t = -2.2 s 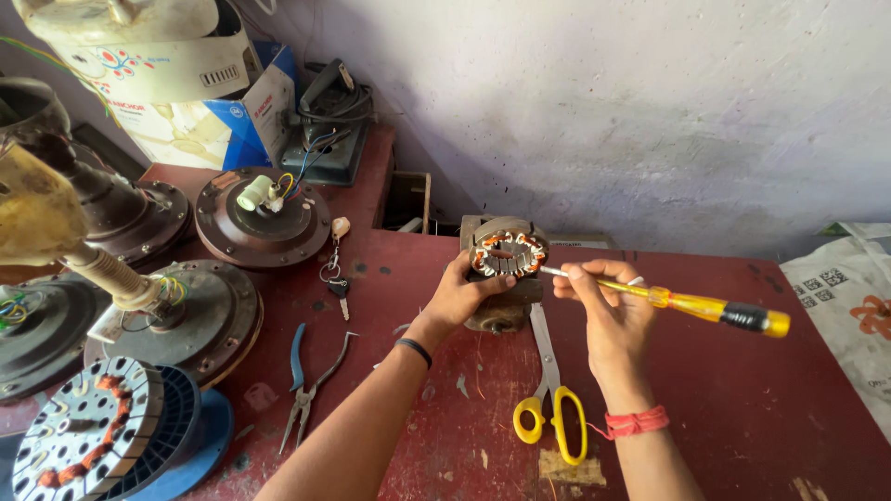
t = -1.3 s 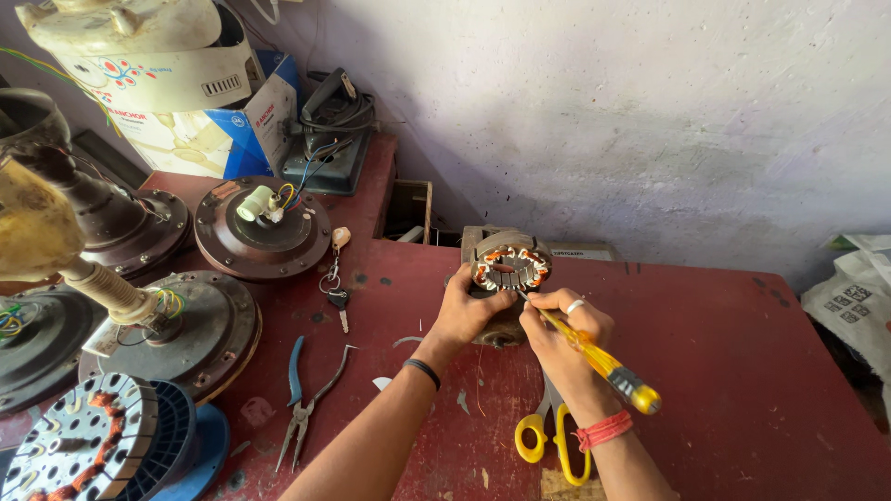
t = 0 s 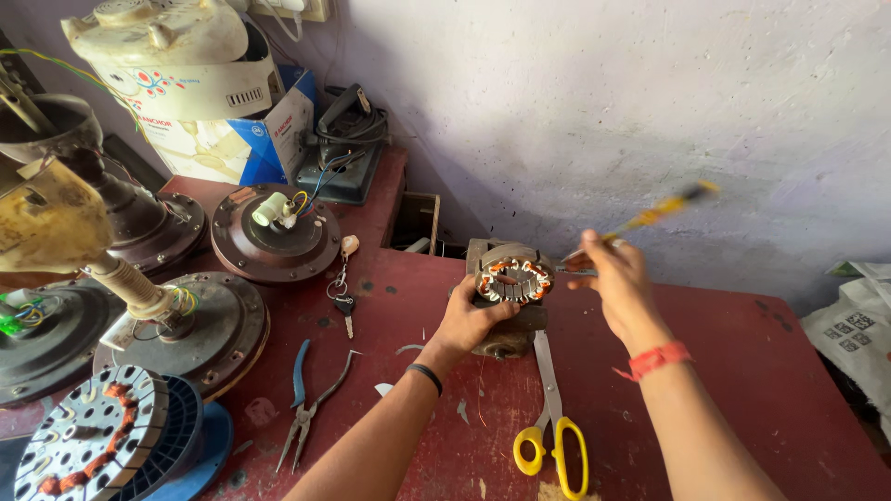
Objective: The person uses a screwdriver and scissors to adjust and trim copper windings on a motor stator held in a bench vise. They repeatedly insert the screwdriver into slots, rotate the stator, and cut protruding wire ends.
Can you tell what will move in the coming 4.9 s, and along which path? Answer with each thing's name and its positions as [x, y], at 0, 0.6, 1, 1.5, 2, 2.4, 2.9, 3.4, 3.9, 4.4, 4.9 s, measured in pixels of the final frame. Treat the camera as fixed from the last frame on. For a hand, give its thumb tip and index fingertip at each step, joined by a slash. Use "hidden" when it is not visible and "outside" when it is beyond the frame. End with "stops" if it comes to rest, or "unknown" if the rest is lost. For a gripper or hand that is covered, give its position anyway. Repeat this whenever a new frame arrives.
yellow-handled screwdriver: [640, 221] [536, 205] [520, 213] [542, 218] [618, 342] [587, 347] stops
left hand: [515, 309]/[511, 285] [514, 307]/[507, 282] [514, 307]/[507, 281] [515, 307]/[507, 282] [488, 355]/[468, 327] [479, 414]/[485, 420] [450, 460]/[439, 468] [476, 349]/[471, 397] [441, 264]/[425, 264] [494, 299]/[489, 316] [499, 295]/[512, 316]
right hand: [587, 238]/[580, 252] [519, 252]/[517, 258] [520, 251]/[519, 261] [528, 248]/[524, 254] [588, 375]/[596, 389] [577, 353]/[591, 351] [495, 332]/[494, 316] [495, 335]/[496, 315] [509, 311]/[514, 314] [520, 302]/[521, 306] [559, 285]/[562, 281]

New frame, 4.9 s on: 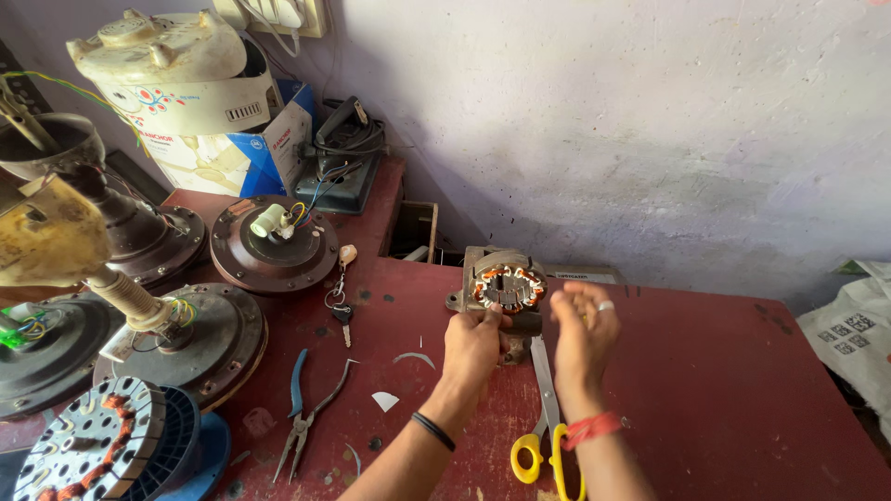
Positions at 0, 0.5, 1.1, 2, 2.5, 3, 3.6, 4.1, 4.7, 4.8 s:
yellow-handled screwdriver: [583, 349] [583, 349] [583, 349] [583, 349] [583, 349] [583, 349] [583, 349] [583, 349] [679, 376] [651, 390]
left hand: [496, 303]/[510, 324] [493, 301]/[512, 318] [502, 303]/[512, 330] [501, 307]/[509, 334] [497, 304]/[506, 336] [491, 322]/[493, 354] [512, 311]/[505, 275] [511, 315]/[508, 286] stops
right hand: [555, 293]/[558, 288] [518, 252]/[508, 289] [515, 309]/[508, 289] [520, 307]/[511, 288] [523, 309]/[514, 291] [516, 313]/[512, 297] [519, 314]/[517, 294] [579, 389]/[608, 383] [592, 346]/[601, 347] [571, 349]/[578, 347]

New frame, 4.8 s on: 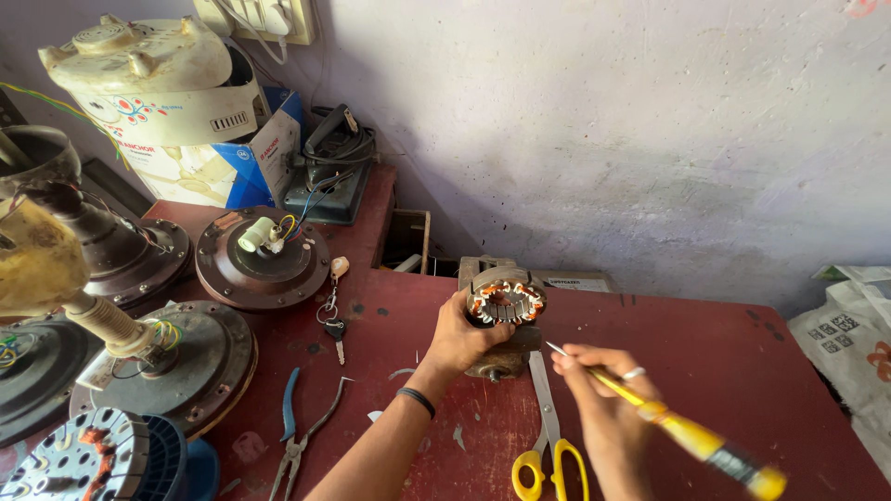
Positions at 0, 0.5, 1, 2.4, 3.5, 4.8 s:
yellow-handled screwdriver: [657, 415] [565, 393] [543, 391] [588, 424] hidden hidden
left hand: [510, 330]/[503, 301] [510, 327]/[502, 301] [511, 330]/[505, 302] [513, 351]/[495, 297] [431, 478]/[422, 437] [493, 330]/[481, 297]
right hand: [571, 369]/[578, 366] [526, 344]/[530, 336] [519, 338]/[528, 343] [588, 425]/[599, 428] [497, 328]/[504, 298] [507, 329]/[502, 302]

